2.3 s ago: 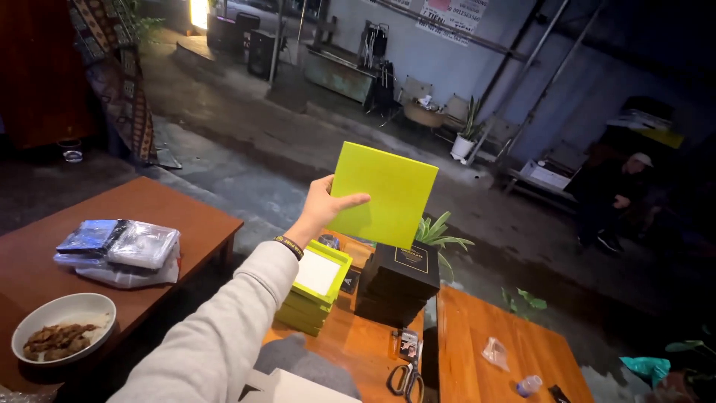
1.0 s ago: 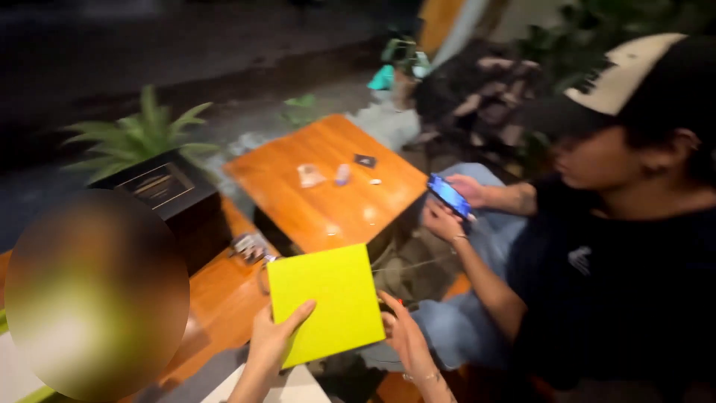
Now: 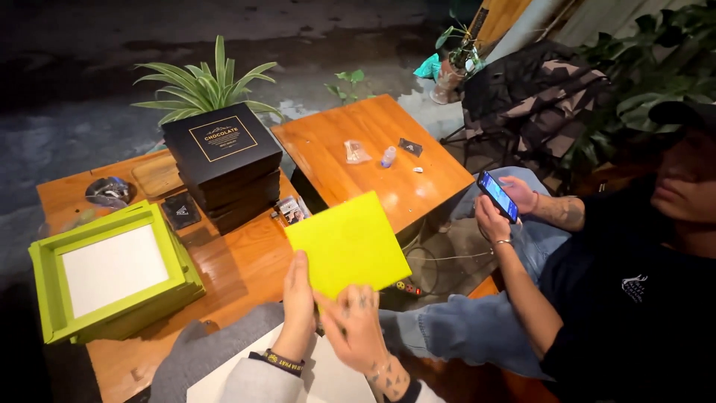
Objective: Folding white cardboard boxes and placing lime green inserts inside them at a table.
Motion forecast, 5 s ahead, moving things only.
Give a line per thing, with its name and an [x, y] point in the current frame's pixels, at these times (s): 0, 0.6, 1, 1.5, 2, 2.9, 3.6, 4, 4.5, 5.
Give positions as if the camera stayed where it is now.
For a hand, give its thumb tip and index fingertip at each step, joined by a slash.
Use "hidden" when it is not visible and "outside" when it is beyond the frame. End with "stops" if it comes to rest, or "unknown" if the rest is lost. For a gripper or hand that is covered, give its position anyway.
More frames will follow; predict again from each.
lime green square box: [348, 246] [353, 263] [366, 283] [371, 298] [396, 330] [387, 333] [387, 334] [388, 333] [380, 330] [388, 311]
left hand: [297, 253]/[316, 246] [323, 258]/[320, 253] [344, 266]/[338, 258] [352, 272]/[347, 258] [382, 289]/[378, 267] [374, 296]/[366, 279] [376, 298]/[369, 282] [377, 298]/[372, 280] [373, 294]/[371, 277] [372, 294]/[357, 269]
right hand: [327, 312]/[311, 292] [412, 261]/[399, 252] [344, 254]/[344, 252] [357, 263]/[356, 263] [402, 278]/[401, 277] [419, 276]/[419, 281] [419, 275]/[418, 282] [407, 268]/[405, 272] [372, 276]/[377, 278] [463, 239]/[460, 245]

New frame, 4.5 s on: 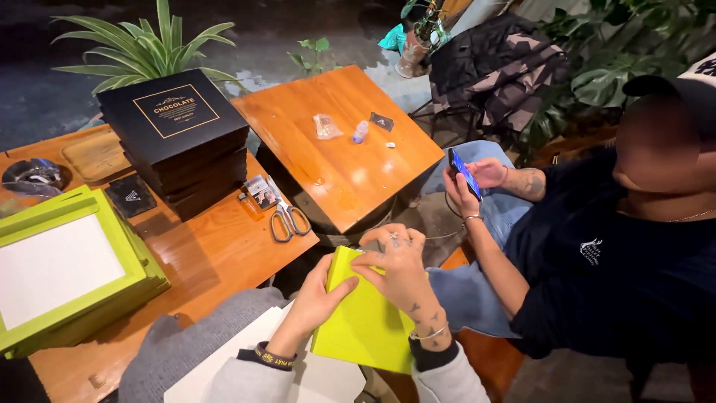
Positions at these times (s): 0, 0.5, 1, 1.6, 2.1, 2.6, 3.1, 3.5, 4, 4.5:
lime green square box: [364, 311] [368, 292] [360, 295] [389, 299] [401, 297] [402, 297] [402, 299] [397, 293] [391, 289] [402, 289]
left hand: [355, 275]/[351, 258] [354, 276]/[336, 251] [356, 278]/[336, 250] [354, 276]/[326, 243] [358, 275]/[332, 249] [358, 274]/[332, 248] [359, 274]/[331, 244] [358, 278]/[331, 247] [358, 278]/[325, 242] [360, 279]/[331, 242]
right hand: [354, 257]/[360, 259] [448, 216]/[445, 222] [340, 253]/[345, 257] [400, 258]/[401, 260] [415, 269]/[415, 272] [412, 268]/[412, 273] [409, 269]/[409, 273] [367, 268]/[366, 264] [396, 263]/[392, 266] [450, 259]/[448, 261]

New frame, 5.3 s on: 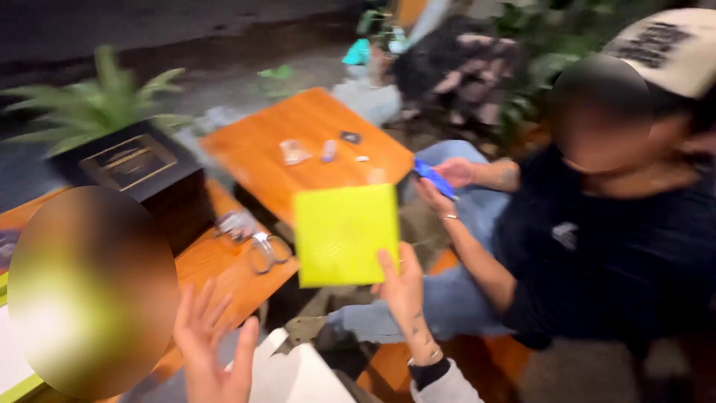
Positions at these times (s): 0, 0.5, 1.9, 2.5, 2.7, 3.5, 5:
lime green square box: [347, 235] [217, 285] [190, 289] stops
left hand: [253, 326]/[193, 291] [225, 397]/[189, 374] [227, 396]/[198, 376] [229, 395]/[200, 375] [230, 393]/[203, 376] [226, 397]/[203, 379] [233, 379]/[212, 365]
right hand: [378, 253]/[380, 250] [251, 276]/[256, 258] [215, 321]/[200, 292] [170, 217]/[139, 184] [169, 278]/[146, 237] [204, 373]/[191, 369] [199, 319]/[248, 261]

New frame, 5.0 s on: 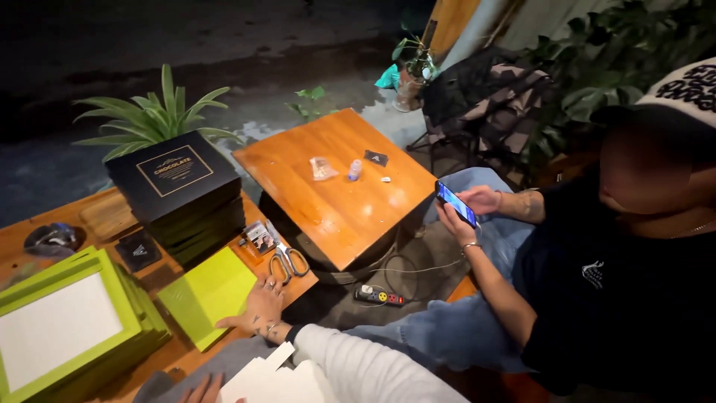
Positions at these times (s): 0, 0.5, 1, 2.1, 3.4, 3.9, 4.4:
lime green square box: [210, 296] [211, 300] [260, 237] [98, 356] outside hidden hidden
right hand: [213, 324]/[265, 271] [228, 298]/[243, 294] [311, 248]/[317, 221] [139, 364]/[144, 330] [182, 291]/[172, 287] unknown

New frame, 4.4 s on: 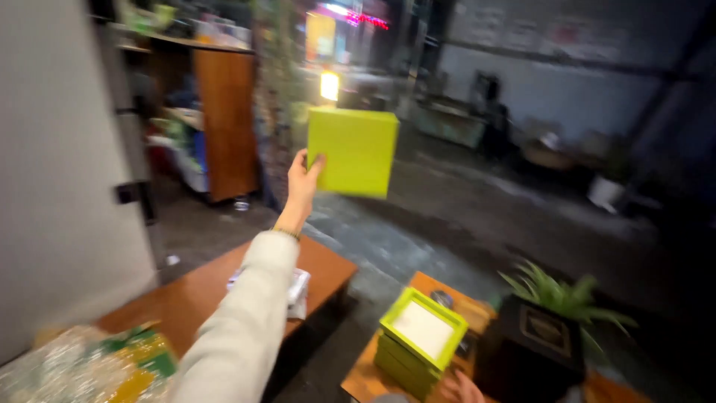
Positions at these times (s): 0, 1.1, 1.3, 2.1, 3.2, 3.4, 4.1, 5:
lime green square box: [351, 152] outside stops
left hand: [324, 160]/[321, 157] [394, 382]/[401, 383] [398, 385]/[406, 388] outside outside outside outside outside

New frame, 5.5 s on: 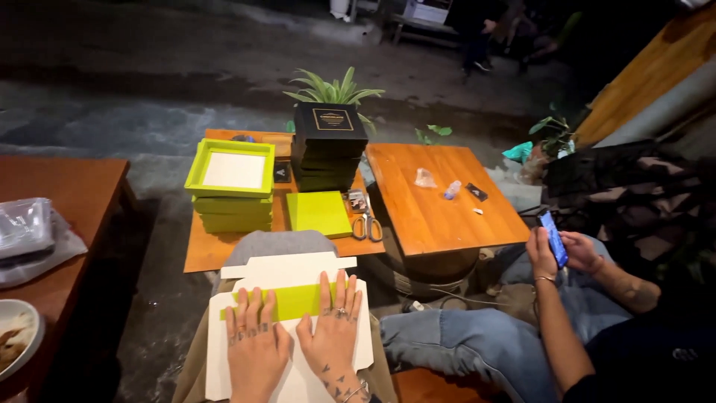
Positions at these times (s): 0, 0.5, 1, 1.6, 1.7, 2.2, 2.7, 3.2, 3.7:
right hand: [307, 315]/[323, 274] [309, 314]/[324, 274] [308, 314]/[325, 272] [306, 317]/[323, 274] [304, 321]/[323, 276] [313, 320]/[330, 277] [314, 319]/[330, 275] [322, 305]/[336, 284] [320, 302]/[326, 284]

